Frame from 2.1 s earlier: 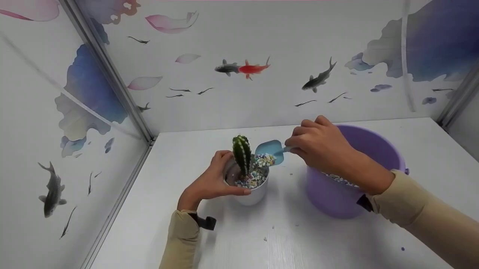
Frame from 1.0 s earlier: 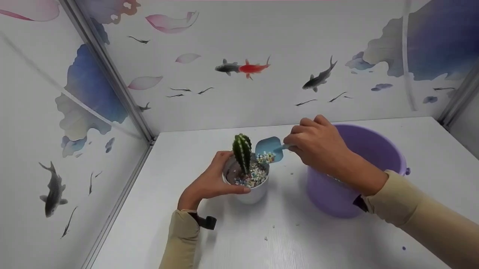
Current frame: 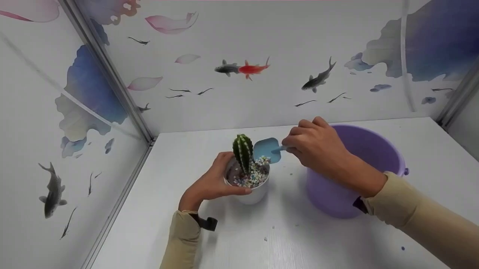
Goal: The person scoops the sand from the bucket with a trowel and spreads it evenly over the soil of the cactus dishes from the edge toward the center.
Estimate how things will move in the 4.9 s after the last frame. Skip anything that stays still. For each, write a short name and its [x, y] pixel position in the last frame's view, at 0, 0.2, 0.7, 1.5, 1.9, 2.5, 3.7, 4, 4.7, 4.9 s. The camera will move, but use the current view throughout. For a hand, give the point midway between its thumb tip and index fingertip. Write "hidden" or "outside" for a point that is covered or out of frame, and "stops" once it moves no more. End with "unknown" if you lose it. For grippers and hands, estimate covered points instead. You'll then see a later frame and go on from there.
light blue trowel: [272, 150] [272, 151] [271, 152] [272, 149] [273, 148] [276, 146] [332, 139] [343, 147] [346, 156] [349, 157]
left hand: [249, 172] [249, 172] [250, 171] [246, 170] [245, 170] [244, 166] [239, 139] [262, 147] [313, 165] [313, 161]
right hand: [290, 148] [289, 148] [287, 149] [289, 148] [290, 147] [294, 143] [355, 147] [365, 153] stops

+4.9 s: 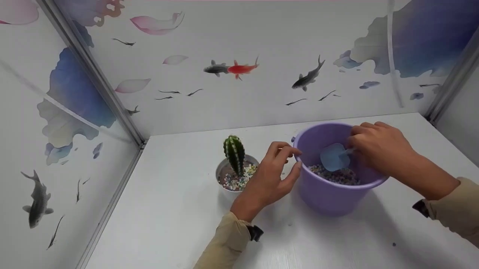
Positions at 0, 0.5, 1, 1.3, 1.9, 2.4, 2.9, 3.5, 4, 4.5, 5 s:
light blue trowel: [339, 155] [336, 159] [330, 165] [329, 165] [329, 170] [329, 171] [329, 171] [328, 170] [329, 169] [331, 165] [335, 162]
right hand: [354, 152] [347, 154] [351, 158] [349, 160] [347, 166] [343, 168] [341, 170] [340, 169] [344, 166] [350, 164] [355, 162]

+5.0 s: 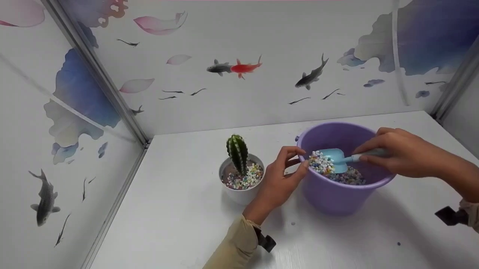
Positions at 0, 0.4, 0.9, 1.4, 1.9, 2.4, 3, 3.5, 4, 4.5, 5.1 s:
light blue trowel: [339, 161] [342, 157] [342, 156] [339, 152] [333, 146] [323, 148] [309, 149] [297, 149] [288, 149] [280, 148] [279, 148]
left hand: [309, 159] [309, 159] [307, 158] [296, 152] [266, 145] [234, 135] [227, 144] [241, 162] [247, 171] [246, 171] [243, 172]
right hand: [359, 161] [363, 159] [364, 157] [360, 154] [352, 149] [342, 150] [329, 151] [318, 150] [308, 150] [300, 148] [297, 148]

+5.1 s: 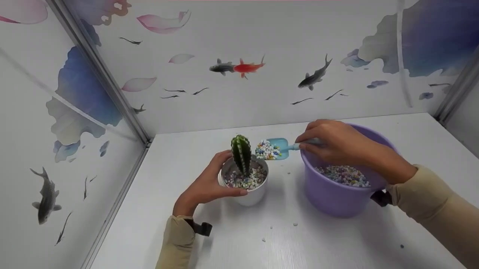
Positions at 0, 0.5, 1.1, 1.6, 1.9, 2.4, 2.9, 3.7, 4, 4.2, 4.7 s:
light blue trowel: [282, 149] [280, 149] [280, 150] [279, 151] [278, 152] [278, 152] [280, 156] stops

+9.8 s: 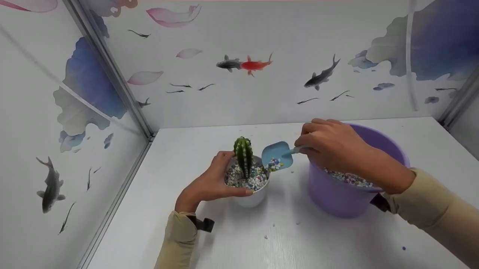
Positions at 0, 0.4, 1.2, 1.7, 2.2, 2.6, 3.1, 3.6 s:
light blue trowel: [283, 155] [282, 153] [280, 152] [275, 149] [276, 149] [276, 148] [273, 147] [277, 146]
right hand: [302, 151] [302, 150] [300, 150] [295, 148] [295, 147] [295, 147] [292, 146] [299, 145]

